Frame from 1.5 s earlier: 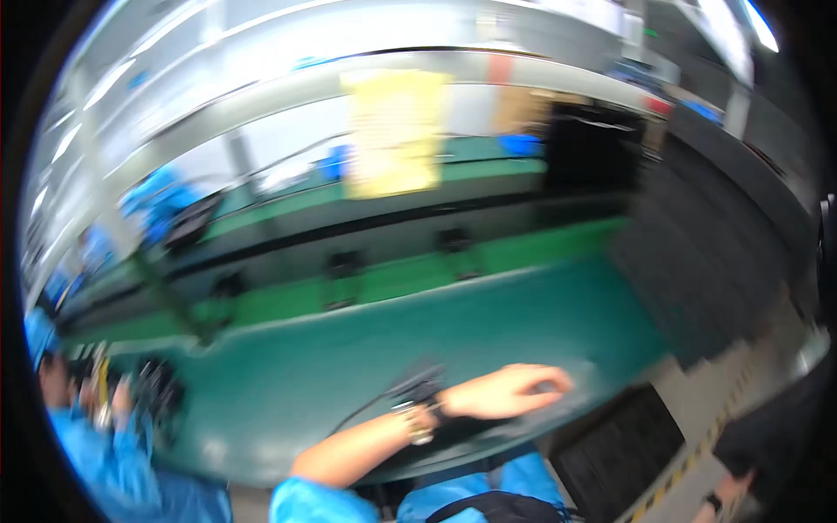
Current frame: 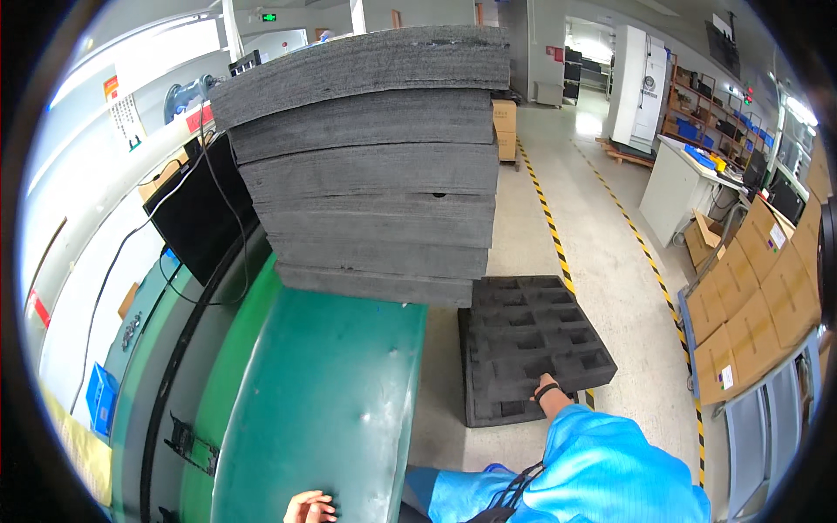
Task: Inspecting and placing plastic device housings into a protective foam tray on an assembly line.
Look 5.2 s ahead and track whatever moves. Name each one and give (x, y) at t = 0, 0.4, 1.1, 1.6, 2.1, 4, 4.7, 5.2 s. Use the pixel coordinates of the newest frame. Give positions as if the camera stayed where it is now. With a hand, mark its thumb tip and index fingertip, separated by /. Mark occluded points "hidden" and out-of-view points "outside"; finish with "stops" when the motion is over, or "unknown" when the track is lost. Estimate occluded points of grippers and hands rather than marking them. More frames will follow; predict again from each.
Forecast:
black foam tray: (536, 333) (529, 334) (531, 350) stops
left hand: (316, 500)/(320, 488) (318, 500)/(322, 490) (320, 498)/(325, 489) outside outside outside outside outside
right hand: (557, 371)/(551, 374) (538, 377)/(543, 383) (532, 391)/(529, 390) (520, 349)/(515, 346) (445, 442)/(441, 438) (447, 459)/(450, 456) (435, 459)/(439, 455) unknown

